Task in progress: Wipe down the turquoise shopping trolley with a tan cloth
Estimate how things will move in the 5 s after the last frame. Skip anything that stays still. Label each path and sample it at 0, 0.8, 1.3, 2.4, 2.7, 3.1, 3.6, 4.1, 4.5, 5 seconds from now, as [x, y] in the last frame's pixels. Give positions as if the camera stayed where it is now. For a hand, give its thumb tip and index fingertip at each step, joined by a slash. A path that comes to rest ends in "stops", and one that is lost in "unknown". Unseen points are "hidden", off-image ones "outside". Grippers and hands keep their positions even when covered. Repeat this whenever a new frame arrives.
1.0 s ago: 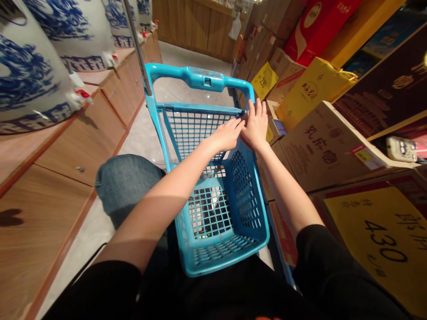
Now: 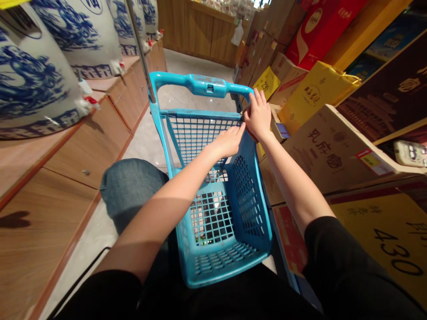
tan cloth: [248, 117] [249, 134] [250, 154] [249, 144] [251, 163] [249, 148] [247, 138] [247, 129] [246, 122] [246, 141]
left hand: [237, 143]/[242, 124] [234, 131]/[241, 114] [230, 132]/[232, 114] [228, 131]/[229, 114] [229, 131]/[230, 114] [227, 131]/[229, 113] [228, 138]/[239, 122] [228, 138]/[236, 123] [228, 137]/[235, 123] [228, 136]/[233, 126]
right hand: [245, 112]/[245, 92] [244, 124]/[249, 104] [241, 137]/[250, 115] [246, 108]/[251, 100] [231, 128]/[241, 110] [229, 113]/[233, 94] [254, 105]/[248, 102] [250, 122]/[251, 108] [245, 118]/[250, 103] [247, 138]/[251, 118]

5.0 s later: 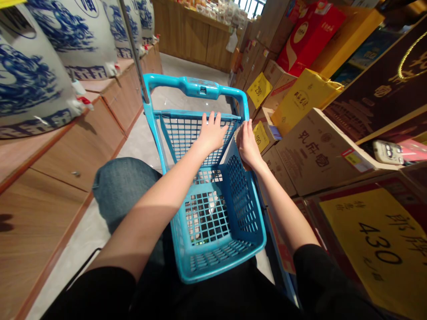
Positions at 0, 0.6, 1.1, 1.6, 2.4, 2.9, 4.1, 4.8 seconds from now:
turquoise shopping trolley: [207, 182] [207, 185] [206, 185] [202, 171] [207, 151] [205, 142] [203, 112] [231, 116]
tan cloth: [240, 142] [238, 134] [238, 133] [238, 144] [240, 125] [238, 147] [209, 134] [212, 142]
left hand: [222, 137]/[227, 127] [223, 137]/[225, 132] [220, 133]/[222, 128] [219, 123]/[224, 118] [224, 113]/[230, 114] [223, 110]/[229, 111] [197, 140]/[211, 135] [212, 124]/[211, 128]
right hand: [241, 139]/[244, 120] [238, 136]/[242, 120] [238, 128]/[242, 112] [236, 137]/[240, 117] [240, 118]/[245, 101] [235, 134]/[232, 116] [214, 123]/[214, 127] [214, 124]/[213, 121]

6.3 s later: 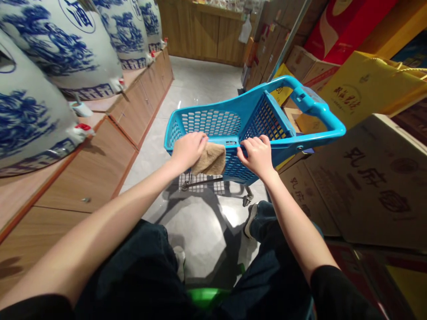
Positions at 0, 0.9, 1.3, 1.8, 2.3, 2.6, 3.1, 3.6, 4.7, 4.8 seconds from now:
turquoise shopping trolley: [240, 133] [231, 130] [229, 128] [230, 128] [233, 130] [233, 129] [229, 127] [233, 127] [241, 124] [239, 124]
tan cloth: [209, 160] [184, 164] [217, 160] [179, 165] [205, 167] [186, 167] [217, 169] [201, 179] [217, 172] [219, 175]
left hand: [205, 140]/[204, 140] [184, 150]/[179, 154] [218, 148]/[213, 148] [179, 150]/[175, 155] [205, 153]/[201, 153] [187, 156]/[181, 158] [219, 157]/[215, 156] [208, 168]/[203, 167] [217, 162]/[213, 164] [221, 166]/[216, 168]
right hand: [238, 147]/[240, 150] [237, 141]/[237, 145] [235, 142]/[235, 146] [235, 144]/[236, 146] [241, 142]/[241, 149] [245, 140]/[245, 148] [238, 146]/[233, 142] [243, 144]/[237, 147] [253, 157]/[243, 154] [255, 156]/[246, 153]

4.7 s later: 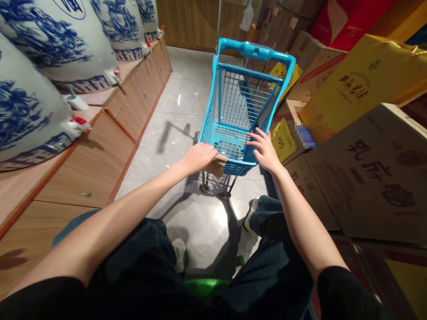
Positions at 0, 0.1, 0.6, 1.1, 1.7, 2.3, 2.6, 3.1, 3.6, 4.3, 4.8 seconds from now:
turquoise shopping trolley: [240, 116] [238, 116] [212, 112] [195, 112] [185, 113] [178, 113] [182, 112] [193, 111] stops
tan cloth: [215, 166] [217, 169] [215, 173] [210, 177] [218, 165] [227, 167] [220, 175] [225, 172] [228, 171] [224, 172] [219, 174]
left hand: [215, 156]/[211, 158] [220, 160]/[214, 162] [220, 163]/[215, 162] [221, 165]/[212, 163] [215, 159]/[208, 155] [216, 158]/[212, 158] [213, 161]/[209, 161] stops
right hand: [252, 150]/[242, 148] [254, 149]/[245, 147] [225, 166]/[218, 154] [225, 166]/[217, 155] [221, 169]/[218, 155] [230, 160]/[227, 156] [226, 166]/[224, 162] [232, 164]/[229, 159] [234, 163]/[228, 160] [231, 162]/[228, 164] [225, 167]/[225, 171]

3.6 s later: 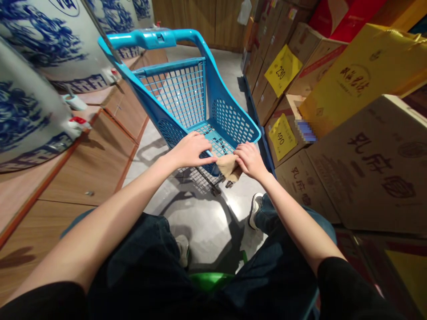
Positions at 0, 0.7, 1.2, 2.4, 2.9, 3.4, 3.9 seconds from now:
tan cloth: [229, 167] [225, 169] [220, 170] [236, 163] [236, 163] [237, 163] [233, 164]
right hand: [234, 159]/[229, 157] [231, 158]/[229, 161] [226, 163]/[226, 167] [239, 148]/[240, 158] [240, 148]/[241, 158] [241, 149]/[240, 156] [238, 151]/[236, 155]

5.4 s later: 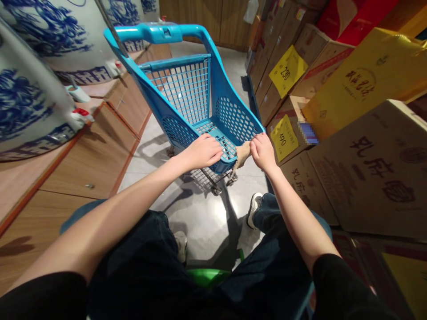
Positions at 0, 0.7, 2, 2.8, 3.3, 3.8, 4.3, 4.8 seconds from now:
tan cloth: [242, 155] [222, 170] [233, 167] [229, 167] [223, 165] [230, 164] [250, 164] [245, 158]
left hand: [223, 153]/[214, 158] [224, 161]/[215, 158] [223, 161]/[219, 157] [207, 147]/[209, 140] [209, 145]/[208, 140] [221, 145]/[219, 142] [223, 140]/[226, 135] [222, 135]/[222, 134]
right hand: [249, 142]/[248, 151] [228, 160]/[228, 162] [237, 150]/[235, 156] [235, 153]/[239, 160] [234, 155]/[232, 160] [234, 158]/[230, 151] [260, 147]/[251, 151] [255, 148]/[251, 143]

